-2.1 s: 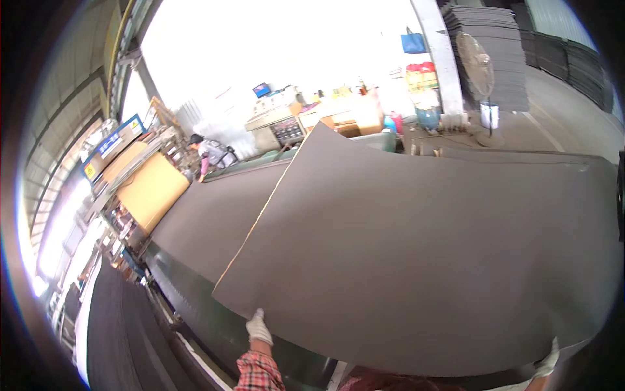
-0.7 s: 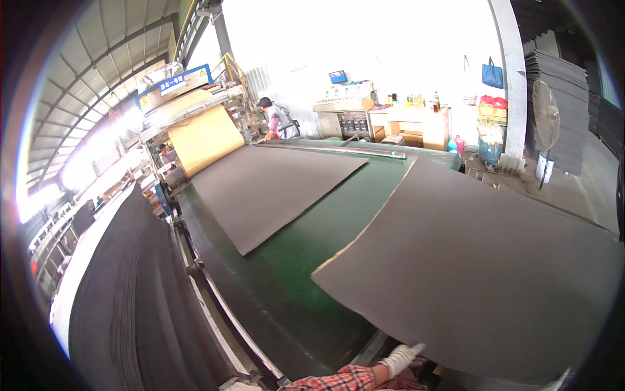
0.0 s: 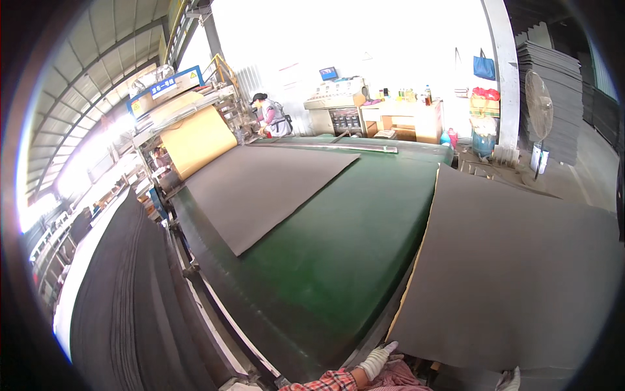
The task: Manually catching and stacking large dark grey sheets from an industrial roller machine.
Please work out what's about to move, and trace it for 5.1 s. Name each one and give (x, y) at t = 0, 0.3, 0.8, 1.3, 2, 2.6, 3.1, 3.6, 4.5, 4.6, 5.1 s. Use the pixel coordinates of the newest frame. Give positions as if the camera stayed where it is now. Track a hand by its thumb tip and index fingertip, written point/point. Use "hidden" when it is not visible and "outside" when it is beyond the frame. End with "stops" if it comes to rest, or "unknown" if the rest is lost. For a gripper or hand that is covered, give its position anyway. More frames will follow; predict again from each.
dark grey sheet with a yellow edge: (513, 274) (512, 273) (509, 276) (508, 277) (497, 265) stops
left hand: (397, 343)/(398, 345) (397, 343)/(398, 345) (395, 345)/(396, 349) (396, 345)/(397, 350) (242, 278)/(245, 281) (235, 256)/(237, 258) (251, 245)/(252, 246) (276, 259)/(262, 255) outside/(358, 387) outside unknown
right hand: (518, 368)/(510, 367) (515, 370)/(508, 370) (511, 367)/(504, 370) (510, 369)/(508, 373) (518, 365)/(512, 372) (524, 371)/(519, 381) (522, 369)/(517, 381) (522, 367)/(516, 377) (508, 326)/(522, 316) stops

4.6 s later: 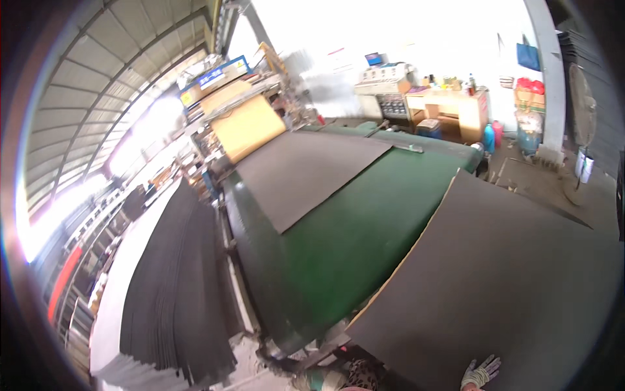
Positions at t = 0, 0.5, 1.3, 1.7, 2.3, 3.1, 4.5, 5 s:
left hand: outside/(330, 390) outside unknown
right hand: (480, 358)/(499, 353) (481, 358)/(499, 352) outside outside outside outside (157, 346)/(161, 348) (186, 351)/(191, 352)

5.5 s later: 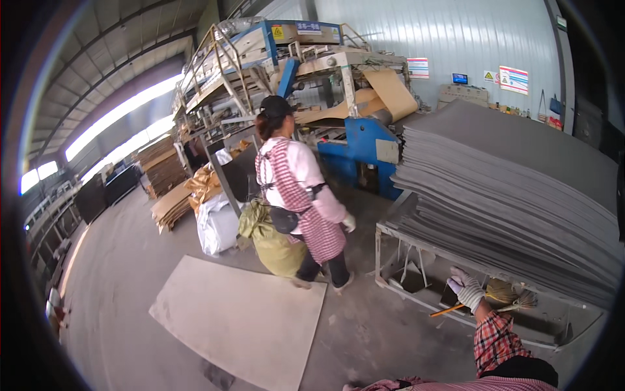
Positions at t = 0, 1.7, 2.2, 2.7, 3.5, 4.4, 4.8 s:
left hand: outside (312, 221)/(316, 224) (313, 234)/(313, 235) (327, 182)/(329, 184) (347, 121)/(342, 118) stops
right hand: (448, 285)/(451, 274) (367, 216)/(373, 220) (360, 179)/(366, 183) (374, 160)/(380, 159) (369, 126)/(374, 121) stops

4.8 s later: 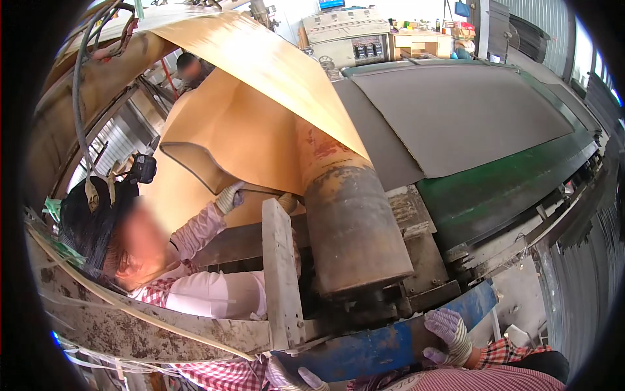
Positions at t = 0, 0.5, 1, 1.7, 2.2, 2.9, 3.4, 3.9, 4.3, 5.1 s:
left hand: (304, 369)/(276, 361) (304, 369)/(277, 361) (308, 370)/(280, 362) (306, 368)/(279, 361) (304, 369)/(279, 360) (305, 369)/(279, 361) (305, 370)/(279, 361) (312, 367)/(283, 360) outside/(292, 380) (370, 379)/(370, 374)
right hand: (426, 352)/(430, 325) (429, 351)/(431, 324) (432, 348)/(434, 325) (430, 348)/(432, 324) (428, 350)/(431, 326) (427, 351)/(430, 326) (428, 351)/(430, 327) (432, 347)/(434, 323) (436, 334)/(433, 307) (441, 313)/(440, 285)

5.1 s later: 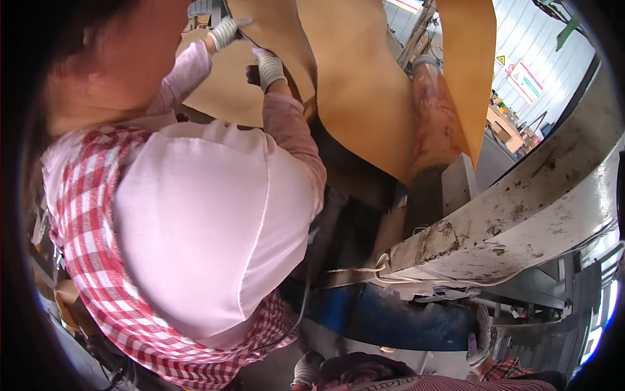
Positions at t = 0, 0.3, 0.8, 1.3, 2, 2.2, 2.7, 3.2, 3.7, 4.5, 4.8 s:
left hand: (323, 366)/(324, 360) (322, 362)/(322, 358) (308, 353)/(305, 344) (316, 325)/(312, 315) (321, 353)/(321, 351) (322, 348)/(321, 345) (330, 346)/(328, 339) unknown
right hand: (473, 335)/(482, 312) (475, 342)/(484, 319) (466, 335)/(478, 312) (457, 331)/(470, 310) (471, 329)/(481, 308) (471, 328)/(482, 307) (467, 331)/(478, 311) (454, 336)/(471, 311) (444, 344)/(465, 311) (443, 346)/(465, 312) (455, 355)/(474, 317)

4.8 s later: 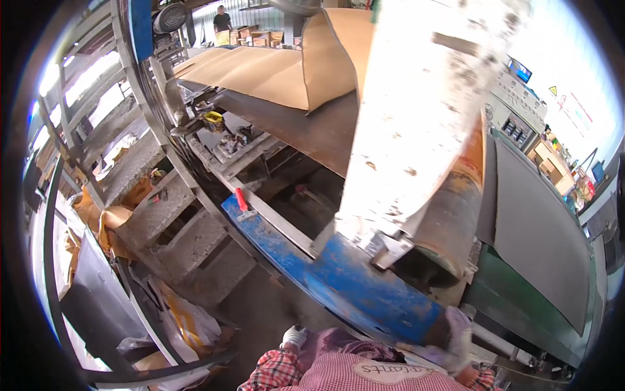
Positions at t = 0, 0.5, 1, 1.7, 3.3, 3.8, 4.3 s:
tan paper-faced sheet: (353, 39) (353, 39) (353, 39) (372, 94) (373, 71) (351, 75) (351, 75)
white and purple work glove: hidden hidden hidden hidden hidden (257, 224) (188, 221)
left hand: (310, 325)/(305, 326) (254, 265)/(270, 269) (213, 292)/(222, 293) (243, 292)/(253, 297) (248, 200)/(252, 200) (249, 207)/(258, 209) (168, 216)/(174, 217)
right hand: (425, 356)/(453, 317) (273, 274)/(263, 270) (298, 173)/(301, 159) (434, 138)/(435, 125) (387, 122)/(393, 107) (244, 209)/(246, 206) (235, 155)/(237, 142)

